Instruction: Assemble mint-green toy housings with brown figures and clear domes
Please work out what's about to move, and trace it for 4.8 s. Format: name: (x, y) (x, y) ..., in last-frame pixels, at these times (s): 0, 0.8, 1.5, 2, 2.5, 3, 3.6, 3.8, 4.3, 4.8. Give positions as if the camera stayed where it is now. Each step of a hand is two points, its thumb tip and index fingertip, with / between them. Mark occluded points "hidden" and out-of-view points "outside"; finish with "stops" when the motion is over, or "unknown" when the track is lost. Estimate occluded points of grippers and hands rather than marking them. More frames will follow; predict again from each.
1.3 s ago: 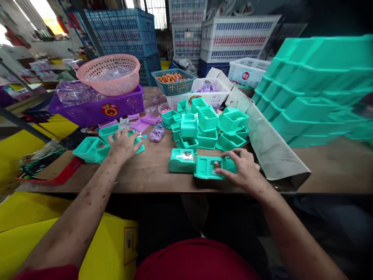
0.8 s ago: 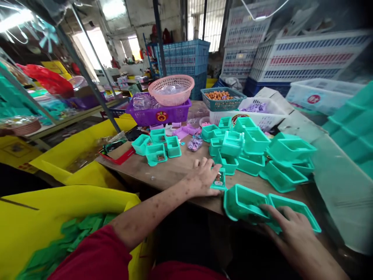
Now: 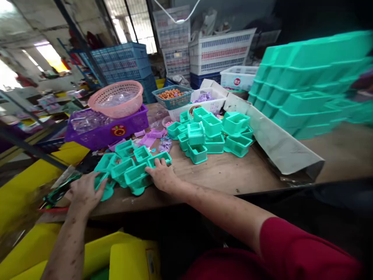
mint-green toy housing: (102, 187) (111, 183) stops
mint-green toy housing: (198, 154) (197, 154) (209, 176) (208, 175) (182, 173) (176, 174) (169, 175) stops
mint-green toy housing: (196, 133) (208, 136) (241, 167) (236, 169) (220, 167) (208, 169) (199, 164) hidden hidden hidden
mint-green toy housing: (238, 145) (238, 145) (238, 145) (238, 145) (237, 144) (234, 161) (231, 165) (225, 166) (218, 163) (219, 164)
mint-green toy housing: (235, 123) (235, 123) (235, 123) (235, 123) (235, 123) (235, 123) (230, 137) (231, 139) (248, 159) (239, 158)
left hand: (104, 180)/(105, 170) (200, 163)/(197, 155) (216, 155)/(212, 156) (210, 185)/(213, 160) (220, 178)/(211, 157) (205, 177)/(201, 161) (230, 178)/(224, 154) (222, 173)/(221, 156) (215, 170)/(210, 155) (215, 172)/(211, 156)
right hand: (154, 176)/(145, 172) (214, 144)/(213, 140) (239, 183)/(243, 163) (247, 176)/(242, 166) (242, 149)/(240, 144) (245, 156)/(240, 154) (231, 143)/(238, 133) (244, 144)/(238, 135) (261, 164)/(247, 161) (250, 157)/(247, 160)

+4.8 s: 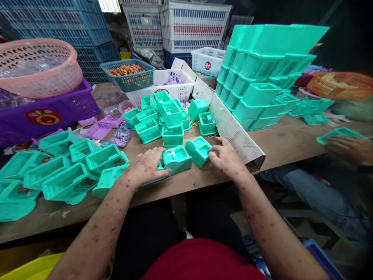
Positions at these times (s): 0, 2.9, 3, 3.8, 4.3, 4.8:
small brown figure: hidden hidden hidden hidden (202, 137) (205, 145)
right hand: (208, 150)/(205, 153) (205, 162)/(205, 157) (203, 160)/(204, 156) (209, 165)/(209, 154) (210, 165)/(210, 156) (215, 163)/(214, 154)

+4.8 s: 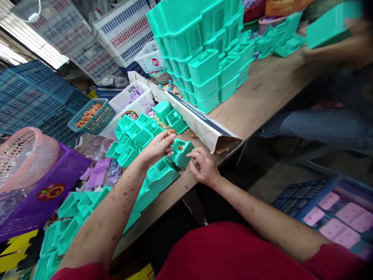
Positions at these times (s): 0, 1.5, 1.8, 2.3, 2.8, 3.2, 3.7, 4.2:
mint-green toy housing: hidden (115, 168) (115, 168) (126, 164) (117, 165) (128, 176) (131, 178) (132, 175)
small brown figure: hidden (109, 198) (122, 215) (122, 210) stops
small brown figure: hidden hidden hidden hidden hidden (142, 147) (131, 169) hidden
left hand: (178, 135)/(172, 140) (112, 201)/(112, 203) (109, 215)/(115, 210) (132, 149)/(129, 140) (113, 150)/(114, 148) (129, 165)/(125, 166) (128, 179)/(133, 171) (128, 170)/(133, 166)
right hand: (191, 162)/(186, 155) (171, 138)/(180, 138) (161, 141)/(161, 137) (166, 135)/(165, 132) (163, 139)/(160, 137) (136, 155)/(138, 152) (129, 176)/(129, 174) (131, 167)/(131, 165)

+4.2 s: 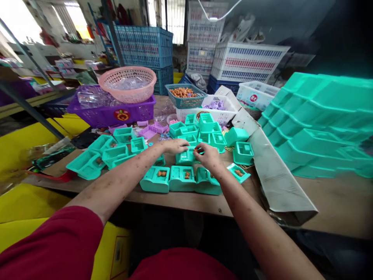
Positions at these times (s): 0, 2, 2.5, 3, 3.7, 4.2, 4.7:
bunch of clear plastic domes: hidden hidden hidden (140, 65) (111, 157) (219, 224) (211, 222)
right hand: (196, 152)/(195, 151) (239, 189)/(232, 182) (236, 190)/(228, 183) (229, 169)/(220, 171) (191, 148)/(186, 145) (220, 202)/(206, 206) (216, 212)/(208, 207)

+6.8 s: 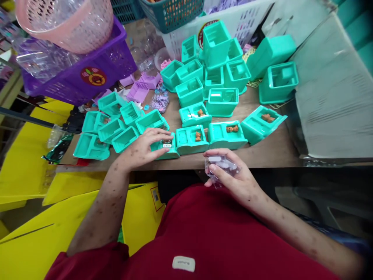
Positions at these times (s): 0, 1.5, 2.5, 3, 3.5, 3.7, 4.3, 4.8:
bunch of clear plastic domes: (220, 168) (222, 175) (229, 182) (224, 181) (233, 176) (233, 174) (234, 174) (237, 177)
clear plastic dome: hidden hidden (218, 166) (208, 163) (201, 136) stops
left hand: (171, 149)/(175, 140) (174, 147)/(174, 135) (211, 167)/(218, 162) (207, 170)/(219, 155) (200, 140)/(205, 137) (199, 141)/(204, 138) (197, 151)/(203, 142) (197, 150)/(206, 144)
right hand: (210, 165)/(206, 156) (212, 170)/(207, 160) (222, 181)/(213, 171) (214, 177)/(206, 172) (222, 171)/(216, 165) (221, 170)/(216, 164) (224, 167)/(218, 164) (229, 169)/(220, 165)

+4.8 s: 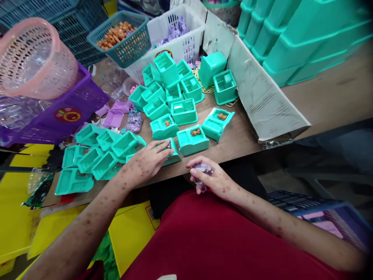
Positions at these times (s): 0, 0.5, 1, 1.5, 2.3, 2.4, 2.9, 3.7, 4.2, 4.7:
bunch of clear plastic domes: (201, 175) (203, 179) (202, 186) (204, 181) (219, 168) (219, 167) (218, 167) (222, 170) (221, 174) (226, 173)
clear plastic dome: hidden hidden hidden (193, 165) (198, 133) stops
left hand: (168, 159)/(175, 153) (181, 168)/(180, 150) (199, 199)/(207, 174) (187, 165)/(194, 154) (201, 136)/(203, 132) (201, 137)/(203, 132) (200, 143)/(206, 137) (221, 174)/(233, 154) (223, 182)/(234, 162) (224, 101)/(217, 104)
right hand: (191, 170)/(188, 168) (196, 169)/(189, 163) (195, 174)/(188, 168) (200, 162)/(192, 170) (217, 151)/(206, 159) (217, 149)/(206, 159) (216, 149)/(205, 159) (223, 148)/(208, 156) (226, 150)/(206, 167) (226, 153)/(209, 166)

